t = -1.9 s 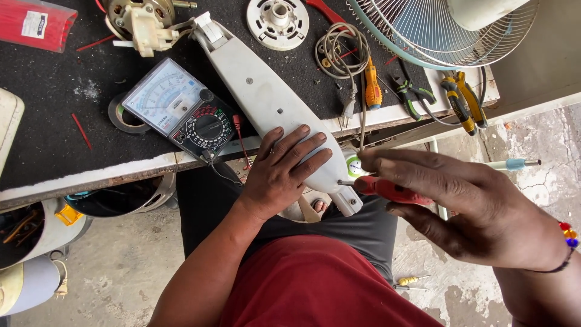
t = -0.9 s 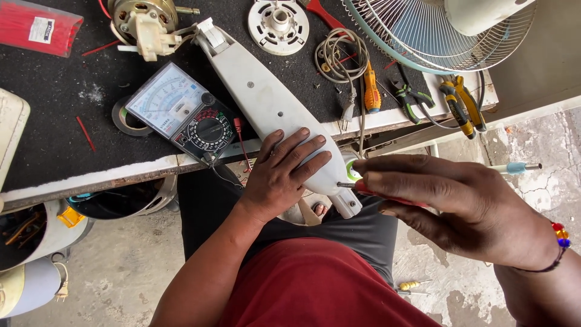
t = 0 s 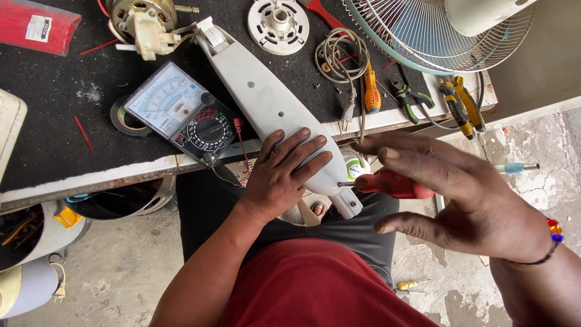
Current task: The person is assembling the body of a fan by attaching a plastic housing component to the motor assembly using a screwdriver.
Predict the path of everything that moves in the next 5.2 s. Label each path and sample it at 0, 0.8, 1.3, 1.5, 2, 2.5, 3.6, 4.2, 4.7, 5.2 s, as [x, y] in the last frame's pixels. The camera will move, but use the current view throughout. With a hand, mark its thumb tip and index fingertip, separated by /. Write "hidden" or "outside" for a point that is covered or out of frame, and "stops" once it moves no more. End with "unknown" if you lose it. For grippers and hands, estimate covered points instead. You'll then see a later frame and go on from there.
red-handled screwdriver: [389, 184] [386, 189] [431, 196] [498, 97] outside [314, 22] stops
long white plastic fan housing: [278, 114] [278, 115] [276, 115] [276, 116] [279, 116] [276, 125] [281, 124] [304, 135] [327, 152] [321, 177]
metal fan motor assembly: [145, 21] [145, 21] [145, 21] [145, 21] [145, 21] [145, 21] [140, 10] outside [178, 12] [226, 82]
left hand: [296, 162]/[329, 154] [296, 164]/[329, 154] [306, 162]/[327, 156] [306, 162]/[327, 156] [303, 180]/[332, 153] [273, 138]/[274, 112] outside/[114, 5] outside [120, 22]/outside [195, 107]/outside
right hand: [385, 233]/[386, 152] [375, 237]/[380, 169] [411, 227]/[397, 201] [493, 100]/[498, 78] [284, 4]/outside [270, 122]/[283, 75] [277, 133]/[263, 102] [316, 187]/[328, 121] [313, 209]/[321, 149] [301, 227]/[312, 211]

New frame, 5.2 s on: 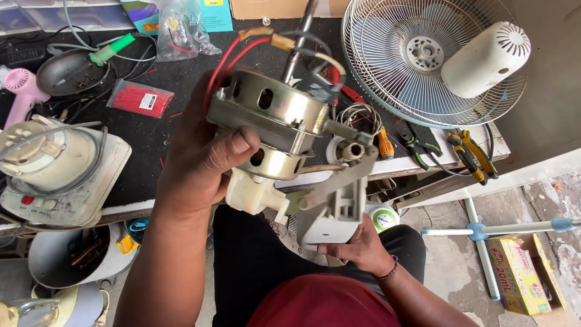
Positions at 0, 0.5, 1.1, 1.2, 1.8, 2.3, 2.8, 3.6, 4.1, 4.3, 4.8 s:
long white plastic fan housing: [336, 207] [331, 195] [332, 187] [334, 185] [331, 175] [331, 162] [328, 176] [320, 172] [305, 159] [308, 148] [308, 148]
metal fan motor assembly: [266, 125] [240, 141] [225, 150] [223, 148] [205, 133] [236, 100] [243, 133] [220, 157] [194, 117] [204, 89] [205, 87]
left hand: [251, 135]/[248, 82] [241, 157]/[214, 102] [234, 175]/[184, 110] [231, 176]/[178, 111] [226, 159]/[183, 79] [224, 97]/[209, 32] [204, 134]/[243, 116] [190, 157]/[213, 139] [163, 115]/[181, 99] [172, 82]/[202, 72] [176, 81]/[200, 68]
right hand: [318, 250]/[328, 237] [324, 232]/[341, 188] [330, 224]/[350, 182] [332, 222]/[353, 178] [344, 209]/[365, 168] [336, 204]/[354, 153] [343, 214]/[352, 165] [350, 192]/[351, 143] [340, 200]/[347, 150] [346, 197]/[346, 146] [317, 89]/[321, 97]

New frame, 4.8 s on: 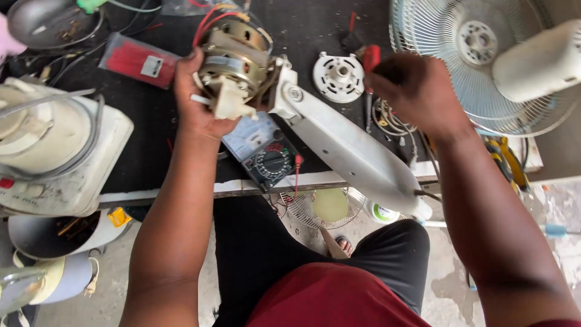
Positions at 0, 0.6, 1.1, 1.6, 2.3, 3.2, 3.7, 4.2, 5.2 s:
red-handled screwdriver: [370, 74] [370, 74] [370, 74] [370, 74] [369, 72] [385, 54] [386, 55] [387, 58] [373, 61]
long white plastic fan housing: [350, 150] [352, 145] [361, 174] [378, 168] [373, 175] stops
metal fan motor assembly: [233, 64] [256, 50] [278, 60] [283, 88] [281, 100] stops
analog multimeter: [261, 150] [250, 144] [177, 114] [183, 119] stops
left hand: [198, 52]/[228, 36] [208, 22]/[248, 23] [248, 36]/[277, 41] [252, 77]/[277, 69] [255, 91]/[278, 87] stops
right hand: [369, 80]/[371, 90] [239, 197]/[249, 135] [203, 165]/[200, 142] [353, 230]/[351, 202] [368, 81]/[380, 54] [389, 58]/[466, 9] [375, 64]/[460, 16] [374, 73]/[456, 18] [402, 50]/[414, 19]

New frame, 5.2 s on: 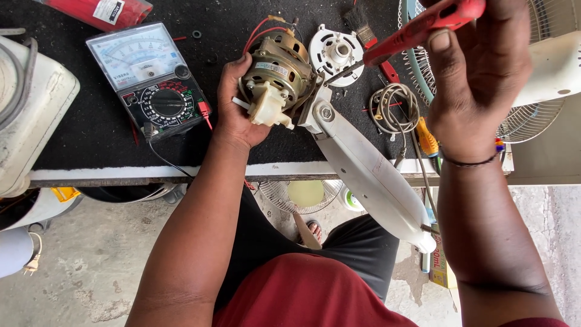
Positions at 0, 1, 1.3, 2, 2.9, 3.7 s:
red-handled screwdriver: [404, 39] [398, 34] [398, 38] [397, 37] [348, 38] [398, 71]
right hand: [442, 31]/outside [437, 4]/[438, 5] [426, 2]/[439, 15] [400, 17]/[428, 21] [349, 49]/[355, 35] [367, 292]/[351, 263]

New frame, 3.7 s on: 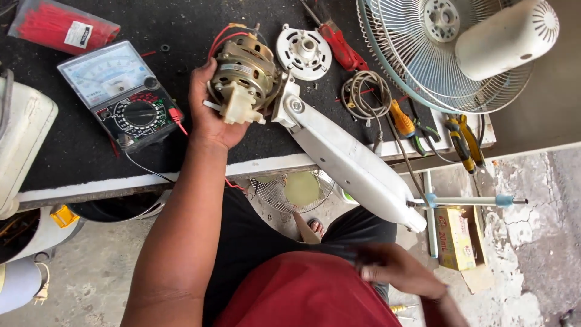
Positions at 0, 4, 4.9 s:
long white plastic fan housing: [348, 159] [339, 42] [345, 49]
metal fan motor assembly: [243, 74] [300, 115] [310, 117]
left hand: [213, 63]/[242, 52] [331, 100]/[302, 63] [319, 96]/[302, 62]
right hand: [360, 273]/[345, 249] [526, 84]/[536, 83] [329, 114]/[320, 108]

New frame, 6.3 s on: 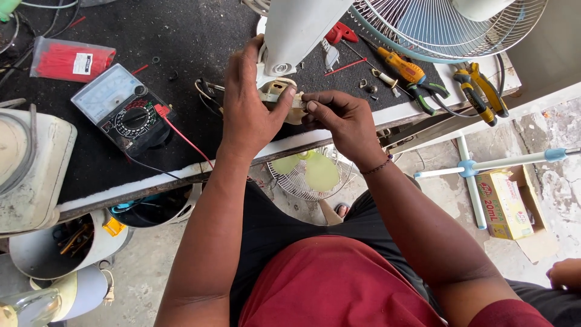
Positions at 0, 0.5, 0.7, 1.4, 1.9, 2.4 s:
right hand: [311, 105]/[303, 99] [312, 102]/[307, 105] [310, 103]/[308, 108] [312, 104]/[307, 107] [312, 103]/[306, 108] [312, 103]/[308, 113]

